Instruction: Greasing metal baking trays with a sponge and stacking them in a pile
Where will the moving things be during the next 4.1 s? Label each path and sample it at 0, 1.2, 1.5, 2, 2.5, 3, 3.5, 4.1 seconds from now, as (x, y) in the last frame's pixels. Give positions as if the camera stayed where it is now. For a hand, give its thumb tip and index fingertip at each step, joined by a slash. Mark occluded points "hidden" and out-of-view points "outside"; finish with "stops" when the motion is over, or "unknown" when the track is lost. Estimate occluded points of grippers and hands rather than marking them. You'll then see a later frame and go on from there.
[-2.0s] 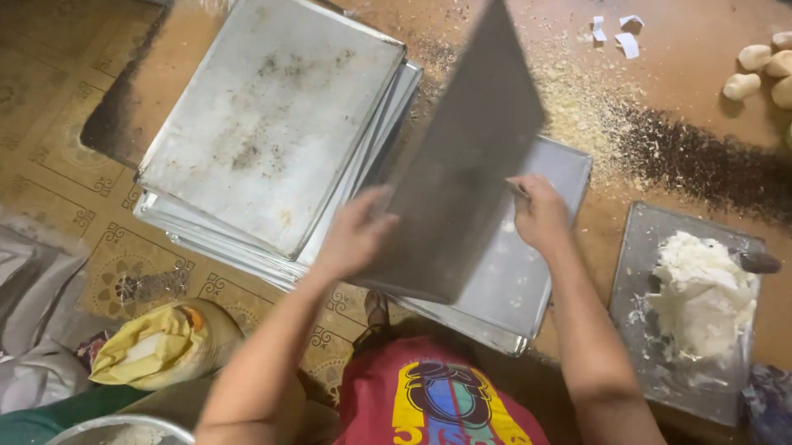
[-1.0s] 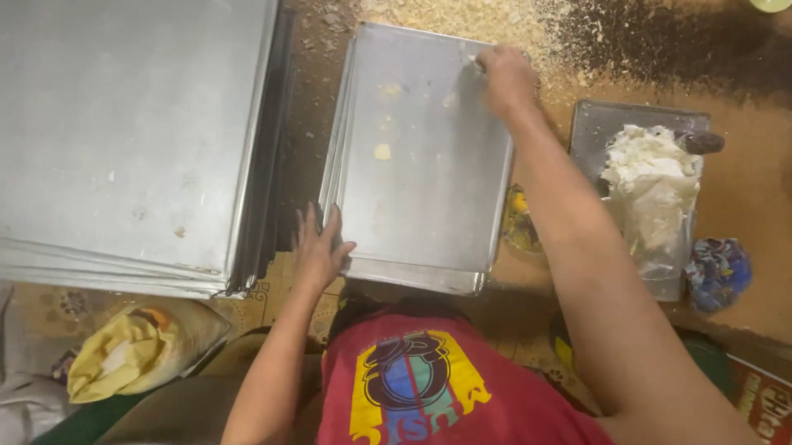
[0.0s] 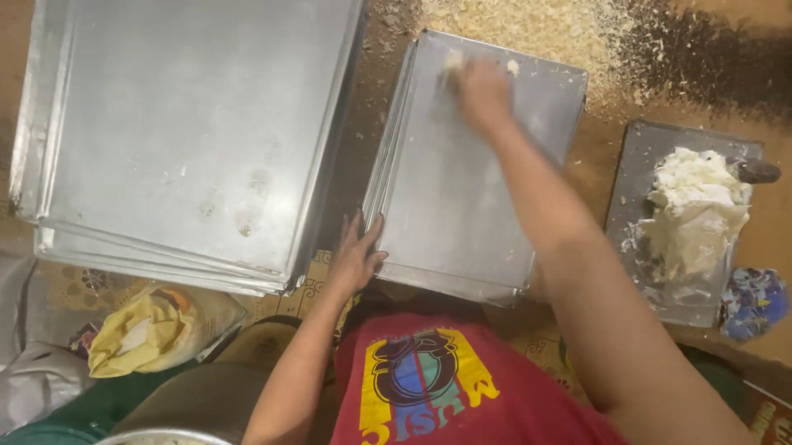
metal baking tray: (468, 171) (493, 147) (187, 121) (204, 117) stops
stained metal baking tray: hidden (476, 169) (476, 169) (476, 169) (476, 169) (476, 169) (476, 169) (533, 130)
small metal scraper: (453, 77) (545, 139) (474, 200) (476, 274) (431, 266) (403, 238) (492, 190) (610, 127)
left hand: (388, 259)/(384, 218) (438, 225)/(428, 197) (19, 162)/(7, 140) (395, 254)/(377, 213) (387, 258)/(369, 228) (365, 251)/(353, 231) (394, 243)/(379, 232) (519, 209)/(516, 138)
right hand: (467, 81)/(466, 81) (559, 172)/(536, 145) (472, 202)/(481, 200) (485, 277)/(479, 276) (442, 282)/(440, 270) (414, 241)/(410, 241) (548, 216)/(549, 195) (612, 141)/(616, 127)

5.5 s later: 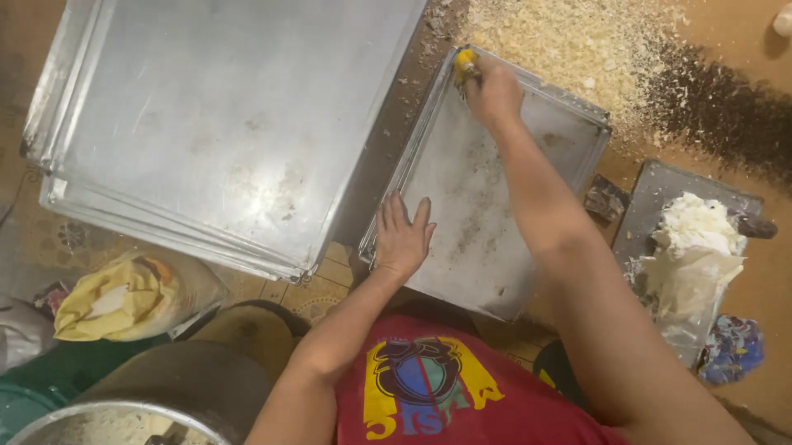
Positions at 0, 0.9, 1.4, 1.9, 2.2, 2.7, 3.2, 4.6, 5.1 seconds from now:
stained metal baking tray: (485, 198) (522, 193) (367, 133) (252, 76) stops
small metal scraper: (604, 199) (604, 199) (604, 199) (604, 199) (604, 199) (604, 199) (604, 199) (549, 119) (505, 118)
yellow greasing rag: (465, 68) (524, 217) (519, 146) (486, 193) (508, 295) (566, 90) (411, 185) (588, 263) (588, 263)
left hand: (433, 223)/(424, 200) (436, 257)/(430, 236) (250, 265)/(219, 190) (451, 249)/(453, 203) (461, 235)/(437, 204) (452, 229)/(437, 198) (461, 240)/(418, 196) (389, 245)/(388, 216) (385, 252)/(384, 222)
right hand: (475, 78)/(472, 66) (517, 232)/(525, 228) (520, 159)/(528, 160) (490, 207)/(496, 193) (511, 307)/(515, 303) (564, 103)/(573, 95) (419, 199)/(418, 196) (562, 127)/(556, 121) (512, 121)/(514, 124)

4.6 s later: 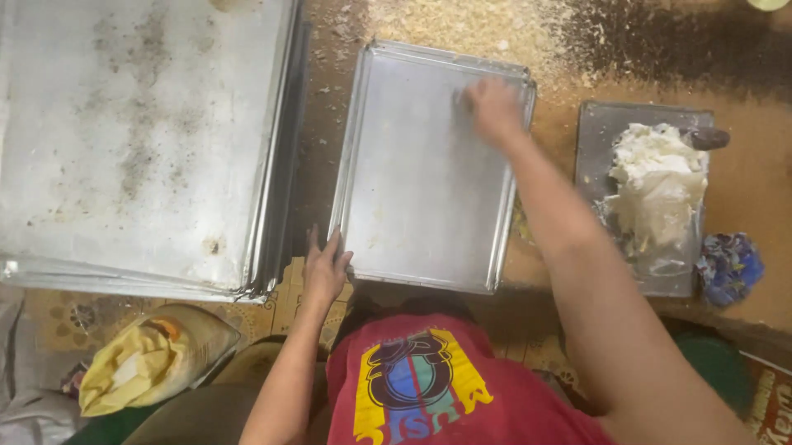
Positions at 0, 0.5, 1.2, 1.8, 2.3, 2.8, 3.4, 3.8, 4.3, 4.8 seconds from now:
metal baking tray: (431, 171) (431, 171) (431, 171) (329, 136) (168, 129) (168, 129) (168, 129) (168, 129) (168, 129) hidden
metal baking tray: hidden hidden hidden (448, 187) (448, 187) (448, 187) (448, 187) (455, 177) (196, 130) (136, 130)
small metal scraper: (465, 99) (424, 109) (480, 103) (479, 111) (412, 122) (474, 192) (480, 108) (524, 179) (404, 150) (436, 187)
left hand: (348, 254)/(340, 228) (343, 262)/(336, 234) (354, 233)/(342, 226) (229, 189)/(208, 150) (195, 158)/(156, 89) (368, 261)/(354, 236) (372, 252)/(354, 238) (395, 227)/(381, 216) (98, 196)/(63, 149) (311, 255)/(295, 200)
right hand: (478, 103)/(472, 99) (432, 110)/(435, 112) (492, 126)/(482, 109) (482, 132)/(468, 111) (418, 136)/(412, 126) (477, 191)/(475, 187) (486, 118)/(477, 111) (535, 194)/(528, 175) (401, 160)/(390, 147) (442, 205)/(426, 188)

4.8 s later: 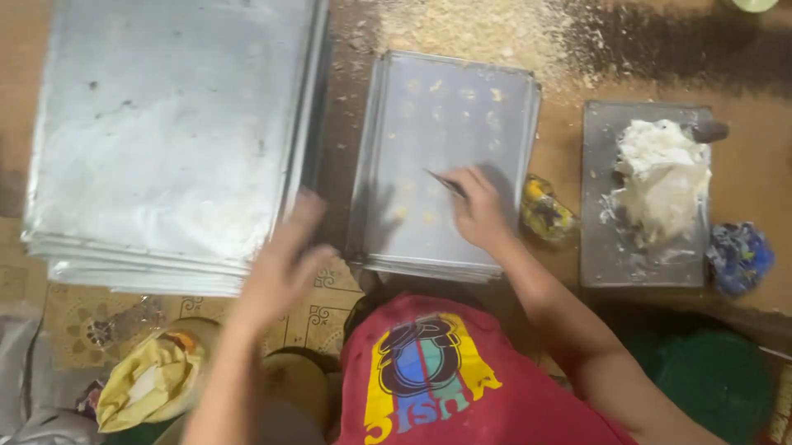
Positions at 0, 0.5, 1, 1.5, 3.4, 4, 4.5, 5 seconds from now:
small metal scraper: (447, 183) (493, 78) (465, 92) (432, 89) (454, 183) (439, 186) (469, 215) (472, 215)
left hand: (333, 246)/(317, 194) (381, 251)/(362, 214) (378, 252)/(359, 220) (366, 249)/(342, 218) unknown
right hand: (452, 200)/(437, 184) (508, 98)/(497, 98) (470, 102)/(465, 102) (439, 105)/(432, 102) (460, 185)/(462, 188) (456, 202)/(442, 188) (482, 229)/(475, 217) (484, 219)/(482, 213)

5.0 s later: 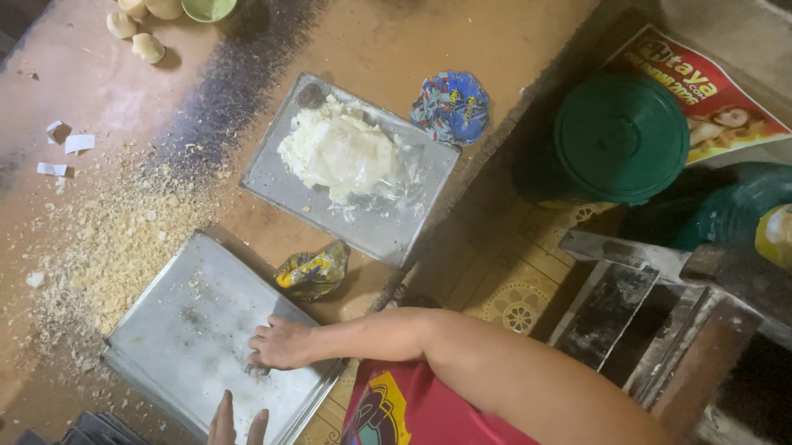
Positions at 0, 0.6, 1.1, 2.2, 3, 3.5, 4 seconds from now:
stained metal baking tray: (220, 340) (220, 340) (220, 340) (220, 340) (156, 378) (226, 341) (226, 341)
small metal scraper: (254, 365) (284, 313) (207, 241) (229, 229) (247, 218) stops
yellow greasing rag: (312, 271) (312, 271) (312, 271) (312, 271) (312, 271) (314, 346) (167, 278)
left hand: (265, 413)/(229, 393) outside outside (217, 430)/(214, 435) outside (219, 403)/(192, 411) (222, 407)/(201, 402)
right hand: (261, 359)/(257, 355) (291, 319)/(268, 322) (185, 262)/(187, 259) (217, 253)/(196, 246) (251, 272)/(222, 234) (316, 353)/(317, 350) (158, 292)/(160, 282)

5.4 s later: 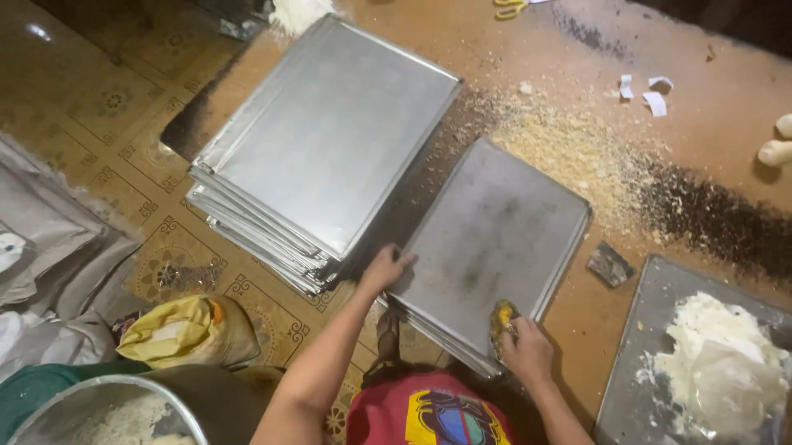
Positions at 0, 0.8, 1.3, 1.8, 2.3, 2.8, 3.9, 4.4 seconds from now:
stained metal baking tray: (489, 247) (330, 131) (319, 132) hidden hidden hidden hidden hidden
yellow greasing rag: (502, 321) (373, 151) (499, 281) (559, 311) (533, 337) (566, 330) (558, 326) (558, 326)
left hand: (410, 256)/(388, 240) (260, 124)/(227, 113) (246, 132)/(230, 150) (465, 253)/(469, 226) (555, 330)/(570, 327) (526, 339)/(540, 314) outside outside
right hand: (505, 332)/(510, 322) (363, 150)/(369, 144) (498, 279)/(504, 273) (591, 333)/(591, 323) (595, 363)/(592, 344) (574, 363)/(588, 342) outside outside

